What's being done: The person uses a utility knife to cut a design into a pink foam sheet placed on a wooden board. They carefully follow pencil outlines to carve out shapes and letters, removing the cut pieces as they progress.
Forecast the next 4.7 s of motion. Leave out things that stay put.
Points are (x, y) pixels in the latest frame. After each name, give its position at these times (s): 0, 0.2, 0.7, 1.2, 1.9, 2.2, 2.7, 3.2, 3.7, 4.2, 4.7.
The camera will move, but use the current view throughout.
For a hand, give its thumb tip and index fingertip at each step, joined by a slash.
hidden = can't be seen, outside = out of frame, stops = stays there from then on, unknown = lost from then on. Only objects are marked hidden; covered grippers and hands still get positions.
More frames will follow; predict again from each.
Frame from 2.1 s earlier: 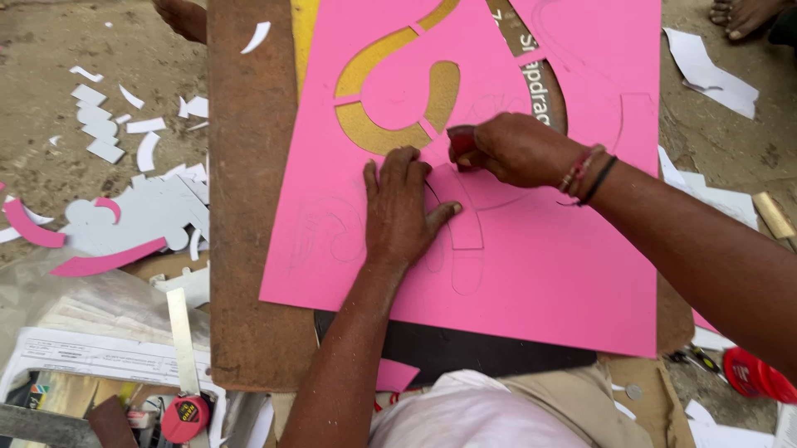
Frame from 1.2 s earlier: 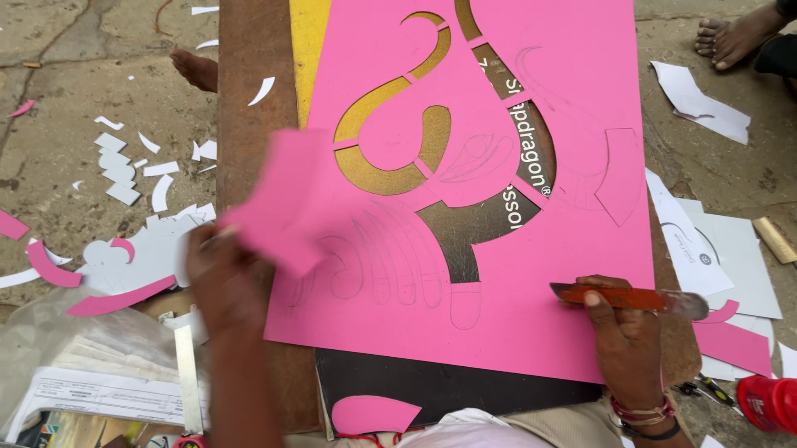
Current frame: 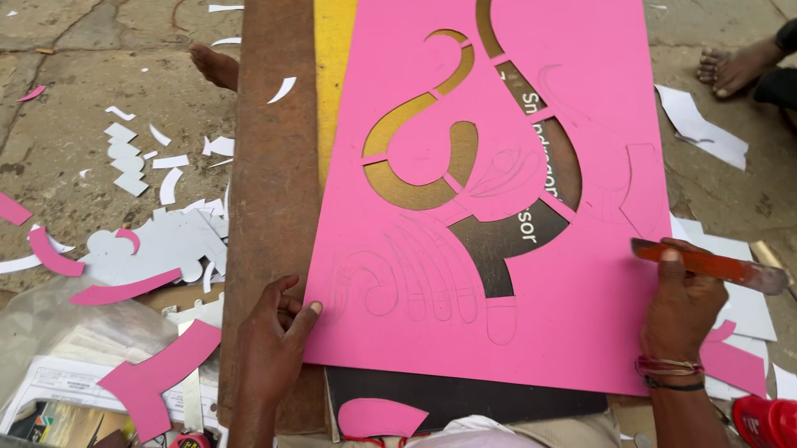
large pink foam stencil sheet: (498, 152) (503, 157) (504, 161) (514, 155) (502, 157) (494, 156) (497, 158) (492, 155) (502, 156) (510, 161) (510, 157)
red-handled utility knife: (707, 265) (723, 265) (760, 274) (775, 273) (740, 276) (720, 274) (725, 299) (712, 292) (723, 310) (726, 265) (722, 258)
left hand: (316, 308)/(292, 281) (321, 312)/(308, 283) (345, 270)/(335, 251) (518, 219)/(514, 197) (454, 226)/(463, 193) (464, 253)/(443, 192) (429, 293)/(406, 240) (317, 277)/(301, 245) (335, 275)/(323, 234) (345, 277)/(329, 227) (342, 266)/(334, 217)
right hand: (666, 254)/(660, 248) (688, 253)/(691, 249) (736, 269)/(712, 267) (756, 273)/(734, 261) (711, 274)/(694, 267) (696, 274)/(681, 266) (724, 294)/(713, 290) (681, 288)/(675, 290) (705, 304)/(693, 301) (722, 260)/(714, 263) (717, 256)/(708, 254)

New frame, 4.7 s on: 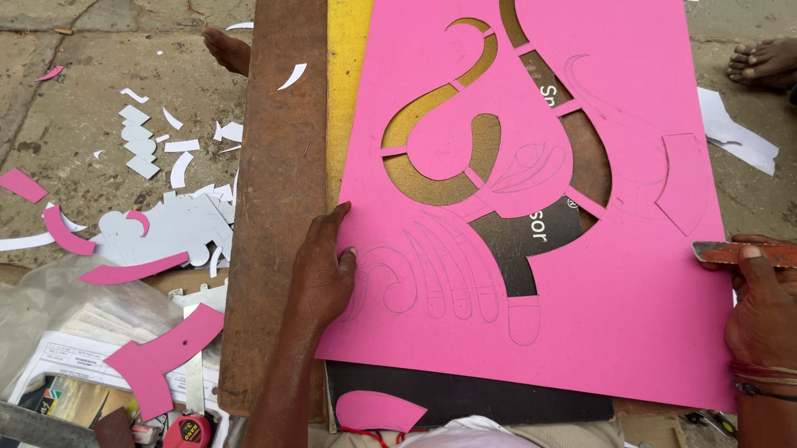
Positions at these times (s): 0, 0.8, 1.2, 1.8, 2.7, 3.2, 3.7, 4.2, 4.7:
large pink foam stencil sheet: (526, 143) (516, 145) (526, 136) (560, 176) (543, 171) stops
red-handled utility knife: (753, 254) (737, 225) (716, 118) (750, 243) (546, 149) (500, 165) (473, 168) (459, 168) (463, 171)
left hand: (351, 253)/(344, 203) (336, 238)/(322, 199) (337, 234)/(326, 200) (348, 225)/(343, 190) (446, 242)/(406, 203) (445, 242)/(406, 201) (449, 245)/(408, 202) (458, 249)/(410, 201) (458, 249)/(410, 201)
right hand: (748, 251)/(738, 249) (728, 220)/(705, 229) (715, 115)/(701, 120) (750, 250)/(738, 248) (513, 154)/(503, 150) (471, 176)/(465, 173) (451, 182)/(448, 182) (446, 187)/(459, 201) (447, 191)/(461, 205)

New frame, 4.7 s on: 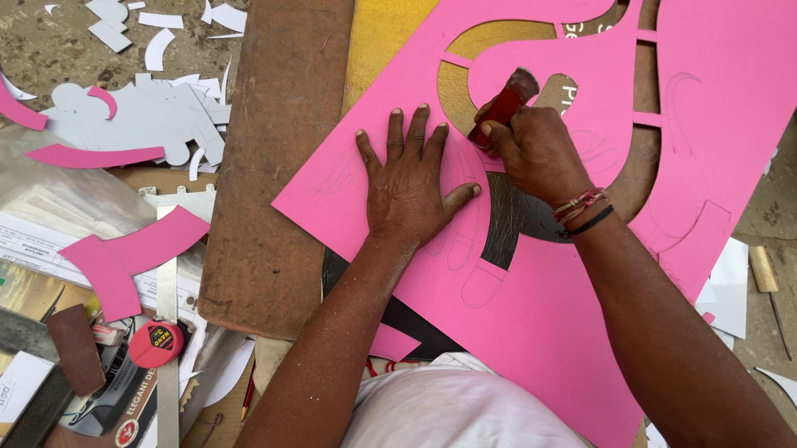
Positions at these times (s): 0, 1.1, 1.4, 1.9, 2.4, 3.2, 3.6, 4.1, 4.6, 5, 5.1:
red-handled utility knife: (504, 107) (522, 126) (523, 135) (521, 110) (509, 110) (495, 109) (502, 114) (510, 124) (546, 120) (511, 107) (509, 109)
right hand: (482, 126)/(489, 145) (496, 140)/(493, 149) (499, 146)/(494, 152) (496, 121)/(488, 119) (482, 123)/(483, 129) (478, 126)/(495, 152) (484, 131)/(489, 151) (492, 143)/(492, 156) (510, 132)/(501, 135) (482, 121)/(479, 117) (482, 121)/(478, 117)

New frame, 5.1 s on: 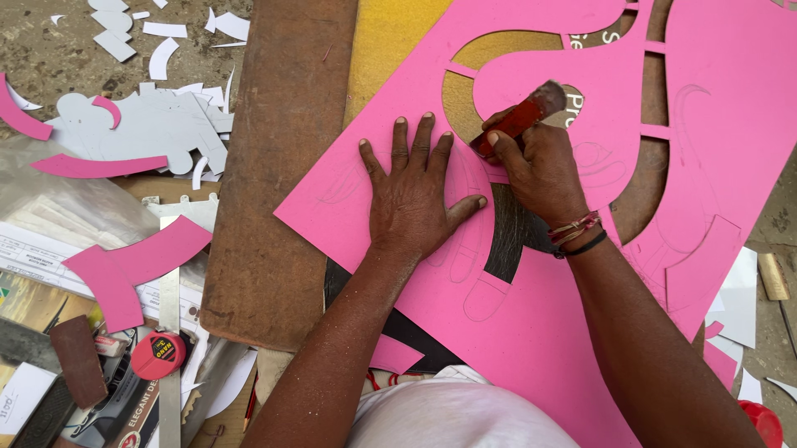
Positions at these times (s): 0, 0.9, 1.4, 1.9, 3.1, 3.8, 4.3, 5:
red-handled utility knife: (518, 119) (514, 126) (581, 137) (571, 138) (559, 142) (570, 139) (552, 132) (553, 147)
left hand: (488, 205)/(440, 134) (485, 205)/(440, 132) (485, 204)/(440, 136) (487, 204)/(448, 137) (501, 214)/(486, 158) stops
right hand: (491, 132)/(487, 127) (498, 143)/(499, 159) (552, 145)/(542, 144) (542, 146)/(535, 146) (537, 160)/(533, 178) (543, 148)/(535, 149) (530, 148)/(531, 170) (537, 164)/(539, 178)

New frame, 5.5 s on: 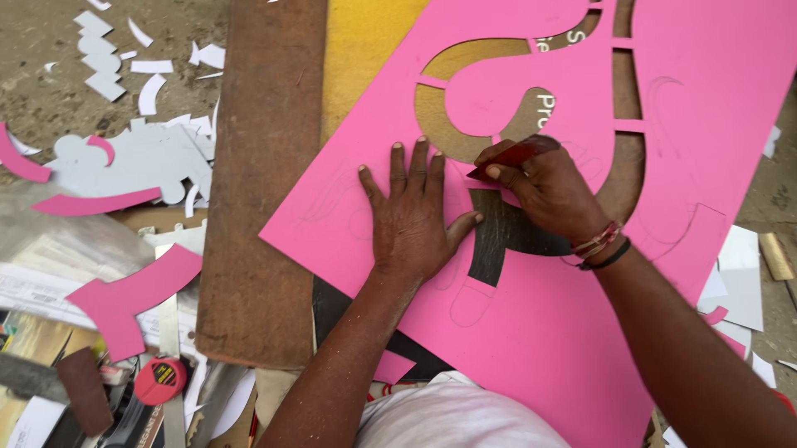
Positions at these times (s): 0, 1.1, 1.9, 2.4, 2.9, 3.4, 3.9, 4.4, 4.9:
red-handled utility knife: (512, 156) (498, 160) (525, 167) (499, 162) (492, 154) (482, 155) (520, 166) (557, 156) (551, 145)
right hand: (491, 165)/(482, 162) (492, 176)/(479, 170) (511, 178)/(500, 173) (480, 176)/(473, 168) (472, 173)/(472, 173) (478, 175)/(466, 165) (506, 181)/(491, 171) (528, 165)/(519, 162) (523, 157)/(511, 167)

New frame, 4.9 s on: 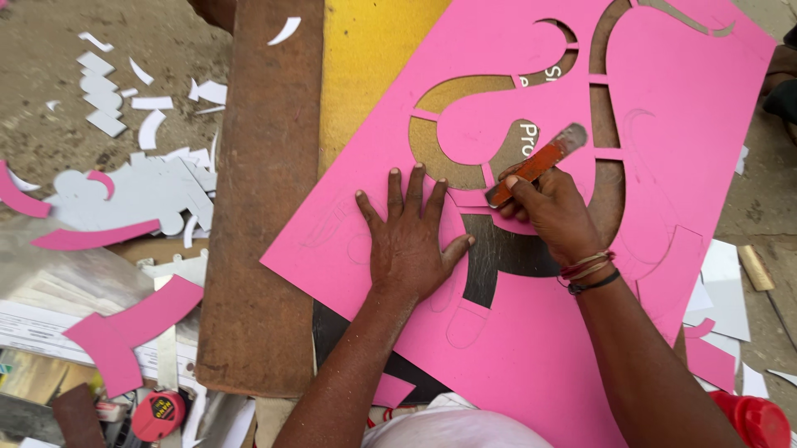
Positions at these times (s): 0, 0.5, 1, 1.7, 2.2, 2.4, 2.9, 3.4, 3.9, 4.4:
large pink foam stencil sheet: (557, 164) (557, 164) (557, 164) (543, 153) (495, 101) (489, 95) (483, 140) (476, 119) (490, 103) (460, 98)
red-handled utility knife: (536, 165) (539, 196) (730, 307) (747, 265) (763, 126) (741, 135) (560, 251) (728, 224) (706, 256) (603, 254)
small pink foam scrap: (467, 198) (455, 192) (314, 326) hidden hidden hidden hidden hidden hidden hidden
left hand: (471, 242)/(437, 181) (442, 216)/(441, 201) (320, 254)/(306, 242) (316, 268)/(286, 263) (312, 281)/(287, 289) (320, 281)/(291, 289) (418, 299)/(381, 250) (466, 345)/(453, 276) (448, 327)/(447, 270) (418, 291)/(401, 241)
right hand: (510, 177)/(500, 187) (512, 201)/(498, 196) (692, 297)/(678, 290) (719, 256)/(712, 249) (724, 115)/(709, 115) (691, 127)/(673, 124) (530, 253)/(522, 246) (691, 218)/(685, 212) (669, 242)/(664, 234) (566, 250)/(558, 239)

